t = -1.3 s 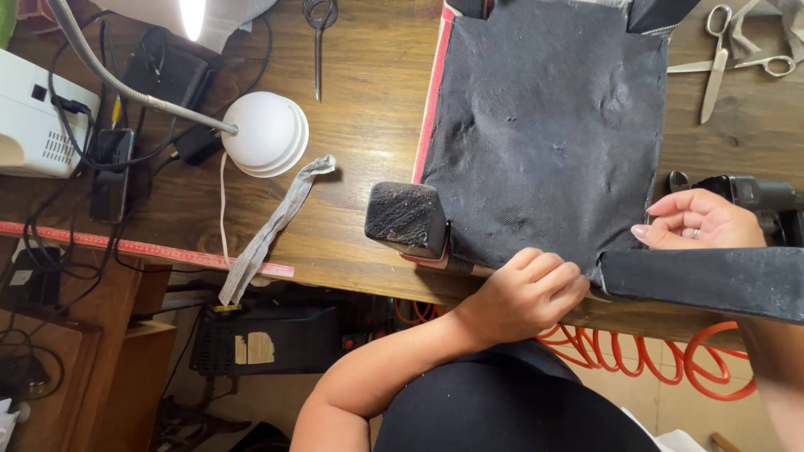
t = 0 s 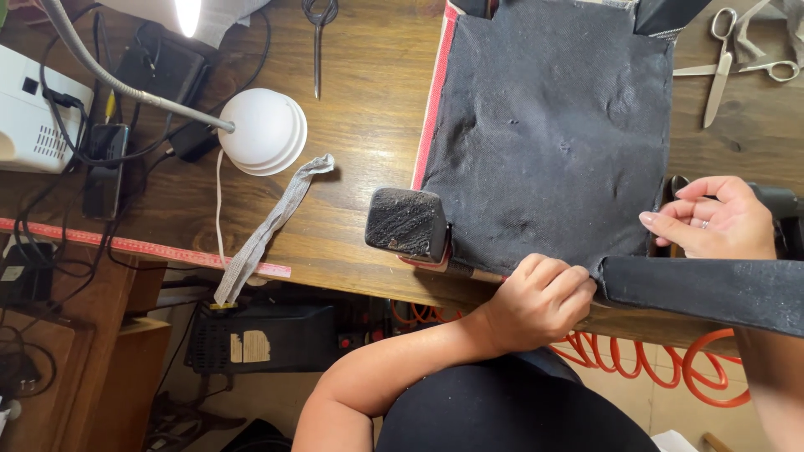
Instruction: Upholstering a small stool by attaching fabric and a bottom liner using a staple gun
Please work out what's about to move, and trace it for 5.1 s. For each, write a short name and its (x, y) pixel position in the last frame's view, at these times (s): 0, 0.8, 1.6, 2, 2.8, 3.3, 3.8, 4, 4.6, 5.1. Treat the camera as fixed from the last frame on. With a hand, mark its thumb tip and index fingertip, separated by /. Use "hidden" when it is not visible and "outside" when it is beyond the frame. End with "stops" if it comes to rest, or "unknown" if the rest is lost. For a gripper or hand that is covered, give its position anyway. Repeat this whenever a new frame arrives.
left hand: (587, 287)/(584, 288) (582, 280)/(584, 277) (595, 282)/(598, 275) (590, 290)/(600, 282) (591, 267)/(587, 264) (586, 279)/(595, 271) (606, 307)/(596, 294) (609, 304)/(606, 289) (594, 298)/(603, 295) (595, 289)/(604, 283)
right hand: (644, 216)/(682, 197) (601, 267)/(590, 259) (626, 244)/(629, 246) (637, 247)/(654, 225) (635, 229)/(655, 192) (645, 192)/(654, 193) (637, 196)/(647, 205) (636, 197)/(645, 204) stops

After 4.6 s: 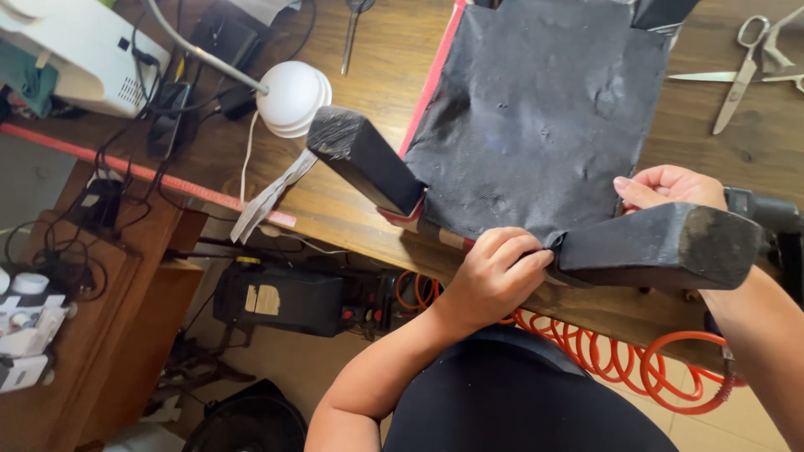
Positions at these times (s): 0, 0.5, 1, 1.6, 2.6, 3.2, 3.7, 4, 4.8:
black pneumatic staple gun: (766, 216) (766, 216) (766, 216) (766, 216) (766, 216) (766, 216) outside outside (783, 144)
left hand: (541, 259)/(549, 256) (544, 250)/(550, 244) (550, 265)/(565, 258) (631, 218)/(643, 182) (617, 223)/(631, 187) (609, 225)/(626, 184) (607, 229)/(619, 186) (600, 227)/(604, 184) (611, 234)/(608, 195)
right hand: (617, 181)/(627, 191) (617, 183)/(625, 192) (605, 195)/(611, 196) (652, 68)/(658, 72) (649, 45)/(659, 47) (684, 231)/(775, 202) (773, 285)/outside unknown

